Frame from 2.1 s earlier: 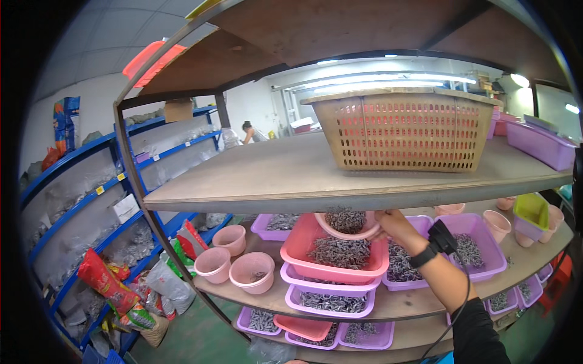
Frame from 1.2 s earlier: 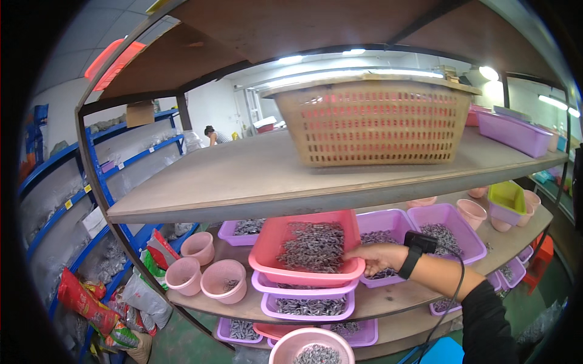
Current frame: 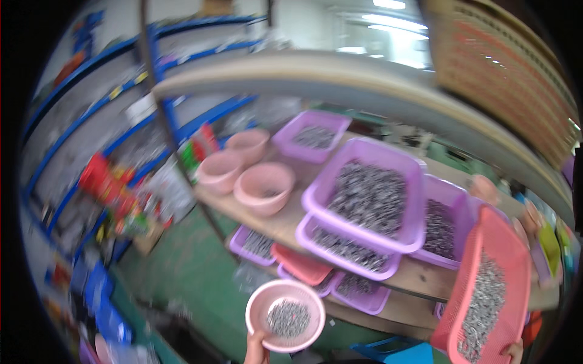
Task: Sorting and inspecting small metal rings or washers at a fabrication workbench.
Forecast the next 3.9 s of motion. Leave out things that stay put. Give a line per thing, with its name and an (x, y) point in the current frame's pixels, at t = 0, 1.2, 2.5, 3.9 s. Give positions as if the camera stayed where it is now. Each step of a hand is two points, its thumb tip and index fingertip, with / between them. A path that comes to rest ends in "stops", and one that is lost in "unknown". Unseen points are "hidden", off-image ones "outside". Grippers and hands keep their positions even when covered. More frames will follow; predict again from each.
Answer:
round pink plastic basket: (285, 315) outside hidden outside
rectangular pink basket of metal parts: (486, 293) outside outside outside
pile of small metal rings: (288, 318) outside hidden hidden
left hand: (265, 331)/(266, 317) outside unknown
right hand: (496, 347)/(491, 344) outside outside outside

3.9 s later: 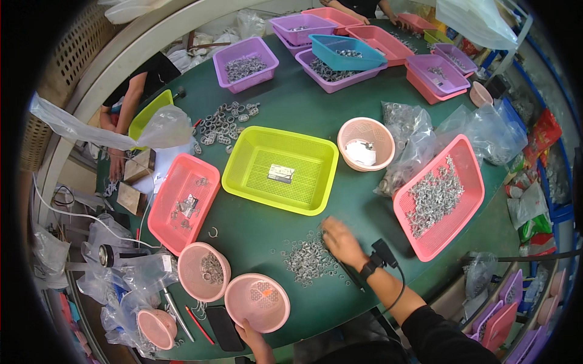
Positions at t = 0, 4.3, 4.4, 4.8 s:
round pink plastic basket: (257, 303) (249, 285) stops

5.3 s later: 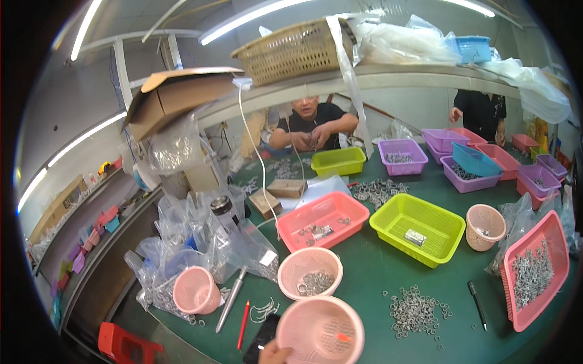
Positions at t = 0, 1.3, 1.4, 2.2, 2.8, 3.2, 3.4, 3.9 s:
round pink plastic basket: (320, 333) (250, 287) stops
pile of small metal rings: (415, 312) (415, 312) (415, 312) (397, 335) stops
left hand: (288, 345)/(292, 336) (311, 323)/(310, 310) (381, 321)/(378, 300) (402, 306)/(401, 290) (383, 355)/(390, 338) outside/(386, 356) (384, 363)/(385, 355) (381, 363)/(385, 348)

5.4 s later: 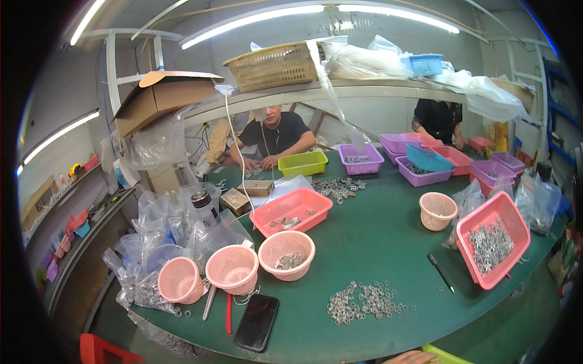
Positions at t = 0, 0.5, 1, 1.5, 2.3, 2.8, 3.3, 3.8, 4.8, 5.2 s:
pile of small metal rings: (364, 302) (364, 302) (364, 302) (377, 301) (378, 298) (378, 298) (381, 303) (378, 301) (370, 301) (370, 301)
lime green basket with label: (445, 356) outside (380, 358) (393, 342) stops
left hand: outside/(434, 363) outside (357, 335)/(352, 317) (366, 320)/(364, 314) (353, 331)/(350, 318) (359, 327)/(356, 315) (363, 313)/(363, 298) (360, 326)/(362, 313) (376, 352)/(376, 343) (374, 352)/(373, 344)
right hand: outside outside (403, 341)/(402, 333) (395, 310)/(393, 304) (430, 308)/(431, 299) (426, 311)/(428, 300) (400, 332)/(398, 326) (403, 318)/(401, 311) (393, 347)/(394, 339) (391, 342)/(393, 334)

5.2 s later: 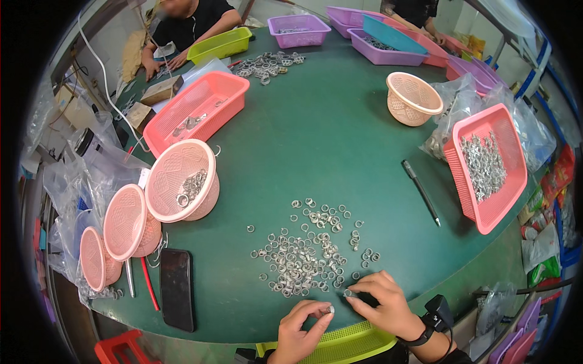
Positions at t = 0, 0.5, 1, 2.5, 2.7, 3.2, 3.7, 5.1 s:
small metal ring: (348, 293) (345, 310) (334, 315) hidden hidden hidden hidden hidden
left hand: (328, 315)/(325, 305) (336, 317)/(333, 310) (325, 317)/(326, 310) (325, 321)/(324, 307) (341, 315)/(343, 305) (345, 320)/(346, 314) (319, 317)/(320, 302) (318, 311)/(327, 308)
right hand: (349, 301)/(350, 289) (349, 314)/(352, 308) (337, 321)/(338, 315) (356, 295)/(358, 282) (354, 315)/(353, 300) (354, 321)/(354, 308) (367, 300)/(366, 289) (356, 305)/(355, 296)

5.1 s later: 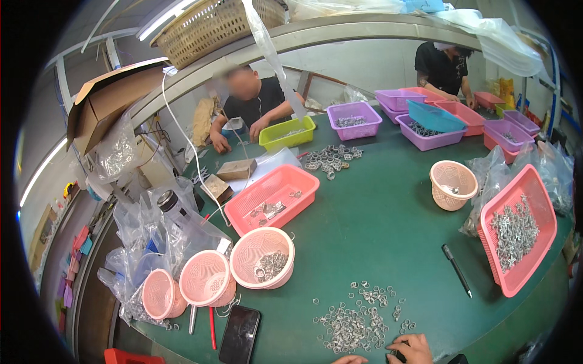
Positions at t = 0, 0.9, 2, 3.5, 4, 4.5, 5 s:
left hand: (357, 361)/(366, 360) (379, 362)/(381, 353) (370, 363)/(369, 355) outside (378, 360)/(375, 350) outside/(376, 359) outside/(386, 353)
right hand: (390, 358)/(390, 350) (406, 341)/(405, 331) (395, 354)/(396, 346) (394, 363)/(396, 353) (395, 356)/(395, 345) (388, 361)/(391, 349) (399, 354)/(399, 343)

